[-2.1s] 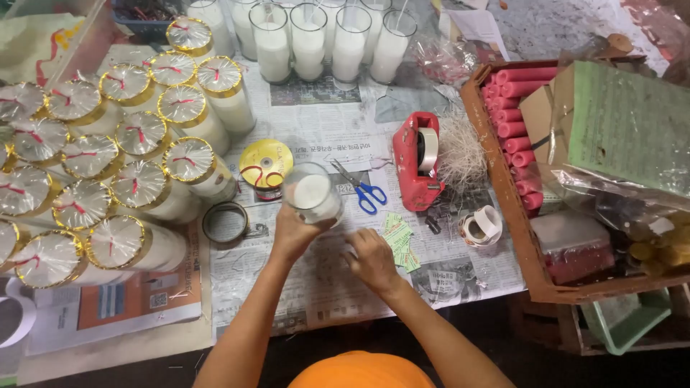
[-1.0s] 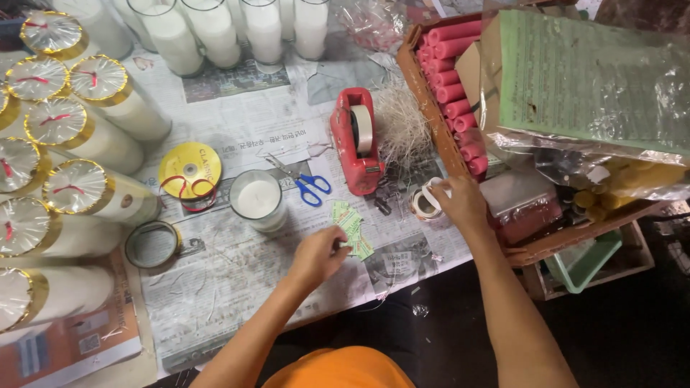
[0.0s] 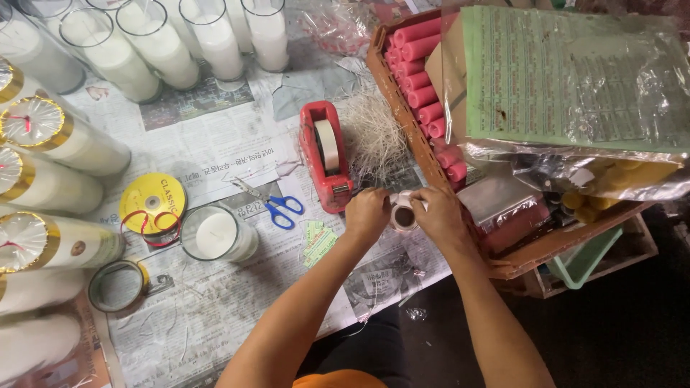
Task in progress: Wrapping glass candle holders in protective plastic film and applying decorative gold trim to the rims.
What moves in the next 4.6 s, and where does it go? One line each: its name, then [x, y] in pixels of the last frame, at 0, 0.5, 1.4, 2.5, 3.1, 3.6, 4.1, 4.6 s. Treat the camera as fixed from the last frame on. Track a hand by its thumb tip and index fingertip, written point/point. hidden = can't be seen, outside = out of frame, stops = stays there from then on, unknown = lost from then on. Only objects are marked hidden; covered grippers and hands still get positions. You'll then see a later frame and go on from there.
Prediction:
white candle in clear glass holder: [219, 234] [219, 234] [226, 230] [210, 282] [224, 236] [226, 224] [222, 219] [222, 219]
roll of gold tape: [118, 286] [118, 286] [118, 286] [118, 286] [114, 283] [141, 290] [210, 289] [205, 284]
small round sticker: hidden [355, 213] [260, 253] [220, 263] hidden hidden hidden hidden
left hand: [387, 199]/[390, 199] [347, 216]/[351, 211] [228, 239]/[210, 205] [165, 265]/[211, 231] [150, 298]/[124, 284] [129, 306]/[127, 300] [195, 310]/[199, 297] [215, 300]/[214, 298]
right hand: [413, 202]/[410, 199] [358, 208]/[359, 215] [267, 260]/[263, 254] [219, 268]/[242, 244] [208, 268]/[230, 212] [213, 254]/[233, 197] [219, 296]/[209, 283] [225, 291]/[212, 279]

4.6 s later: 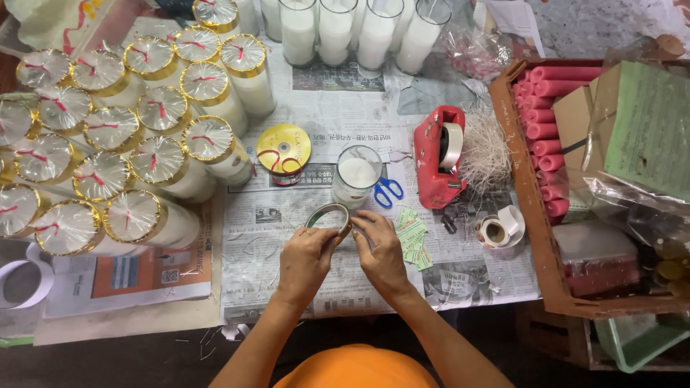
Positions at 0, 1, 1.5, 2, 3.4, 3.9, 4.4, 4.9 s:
roll of gold tape: [328, 223] [333, 236] [286, 184] [288, 182] [295, 174] [300, 176] [295, 178] [296, 158]
left hand: [340, 237]/[339, 235] [356, 245]/[354, 240] [310, 205]/[298, 207] [312, 201]/[301, 202] [316, 197]/[305, 198] [319, 201]/[309, 202] [319, 199]/[307, 199] [322, 178]/[308, 180]
right hand: [356, 231]/[349, 217] [361, 228]/[360, 229] [395, 196]/[395, 195] [395, 192]/[396, 193] [391, 171]/[392, 171] [391, 172]/[392, 170] [364, 211]/[383, 161] [338, 198]/[371, 157]

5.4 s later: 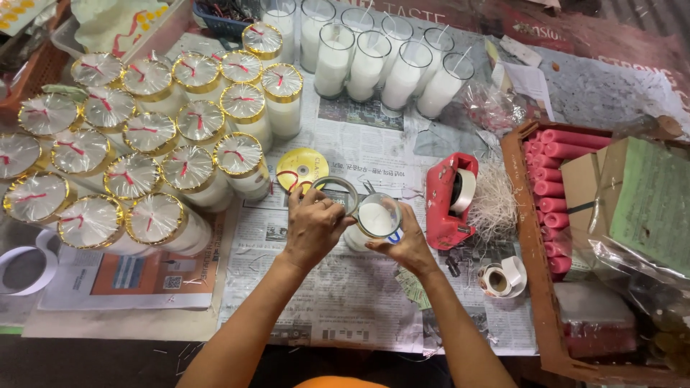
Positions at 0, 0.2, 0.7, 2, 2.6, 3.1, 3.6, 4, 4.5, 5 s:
roll of gold tape: [332, 198] [330, 211] [328, 214] [336, 188] [317, 218] [316, 179] [329, 187] [323, 201] [323, 225] [336, 179]
left hand: [354, 218]/[340, 219] [358, 228]/[342, 231] [355, 233]/[339, 236] [351, 209]/[337, 207] [348, 231]/[333, 238] [327, 203]/[310, 201] [344, 209]/[331, 206] [347, 219]/[335, 219] [351, 245]/[336, 248] [348, 203]/[336, 199]
right hand: [367, 247]/[386, 198] [376, 247]/[389, 193] [350, 236]/[398, 208] [361, 254]/[400, 209] [343, 241]/[386, 205] [346, 242]/[381, 207] [364, 247]/[371, 196] [346, 252]/[392, 213] [348, 242]/[391, 207] [352, 251]/[383, 206]

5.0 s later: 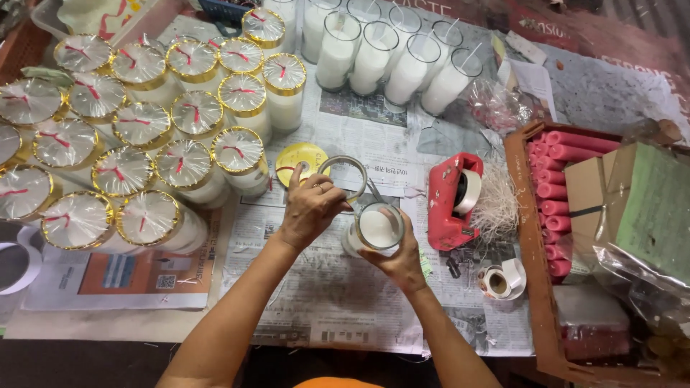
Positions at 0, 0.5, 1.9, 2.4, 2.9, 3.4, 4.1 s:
white candle in clear glass holder: [375, 230] [374, 227] [373, 226] [373, 226] [365, 217] [363, 216] [368, 230]
roll of gold tape: [342, 179] [337, 194] [340, 167] [351, 180] [317, 212] [314, 213] [338, 172]
left hand: [354, 205]/[342, 200] [354, 220]/[340, 216] [349, 191]/[343, 187] [358, 202]/[352, 195] [343, 230]/[332, 234] [343, 231]/[330, 237] [344, 195]/[337, 192]
right hand: [357, 254]/[390, 208] [370, 261]/[391, 194] [362, 253]/[387, 204] [361, 264]/[404, 225] [358, 251]/[374, 186] [343, 237]/[384, 195] [359, 259]/[378, 205]

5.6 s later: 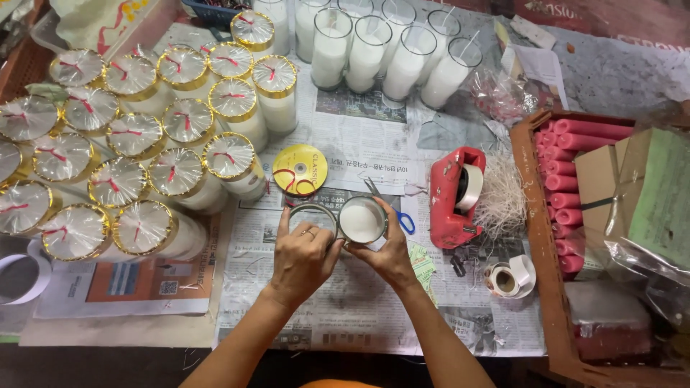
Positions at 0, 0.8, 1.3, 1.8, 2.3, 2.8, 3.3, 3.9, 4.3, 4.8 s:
roll of gold tape: [312, 225] [333, 175] [333, 189] [319, 230] [298, 207] [332, 180] [326, 191] [320, 194] stops
blue-handled scissors: [396, 214] [396, 214] [396, 214] [396, 214] [396, 214] [396, 214] [387, 214] [400, 183] [387, 218] [350, 214]
left hand: [342, 241]/[328, 245] [337, 198]/[332, 194] [335, 210]/[332, 203] [349, 246]/[337, 250] [309, 237]/[300, 236] [342, 205]/[339, 199] [337, 212]/[334, 208] [333, 216]/[332, 214] [327, 216]/[327, 216] [328, 214]/[326, 215]
right hand: [346, 248]/[378, 196] [352, 258]/[367, 201] [353, 262]/[393, 216] [355, 265]/[378, 191] [347, 254]/[384, 209] [351, 258]/[379, 207] [387, 249]/[385, 211] [412, 207]/[408, 187] [398, 236]/[410, 218] [353, 215]/[362, 198]

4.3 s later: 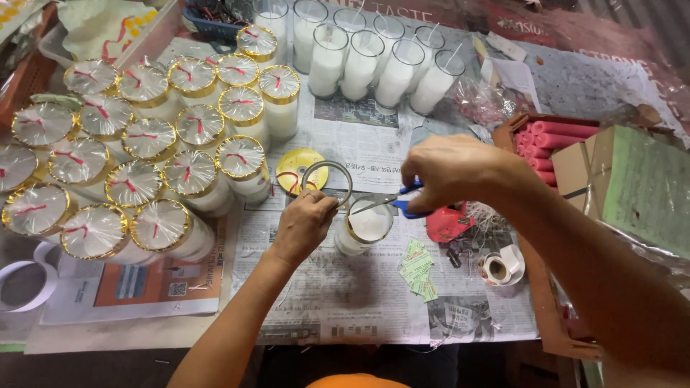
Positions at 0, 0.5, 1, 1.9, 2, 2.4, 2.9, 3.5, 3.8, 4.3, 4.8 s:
white candle in clear glass holder: [365, 223] [365, 223] [365, 223] [369, 220] [368, 212] stops
roll of gold tape: [326, 184] [326, 184] [282, 205] [265, 225] stops
blue-handled scissors: [396, 200] [357, 204] [394, 170] [389, 202] stops
strip of clear tape: hidden hidden hidden hidden hidden [461, 207] [464, 240] [415, 237] [392, 240] [378, 246] [369, 232]
left hand: [334, 209]/[335, 208] [335, 207]/[334, 208] [296, 224]/[294, 223] [384, 246]/[356, 197] [384, 235]/[353, 191] [389, 231]/[340, 183] [350, 246]/[305, 200] [338, 235]/[337, 228] [382, 243]/[375, 246] [380, 239]/[377, 241] [355, 228]/[350, 227]
right hand: [407, 215]/[416, 200] [361, 204]/[368, 189] [405, 176]/[406, 164] [429, 212]/[427, 207] [482, 207]/[477, 201] [463, 207]/[464, 209] [468, 241]/[466, 241] [420, 236]/[410, 248] [403, 241]/[401, 254] [435, 233]/[383, 238] [385, 234]/[388, 233]

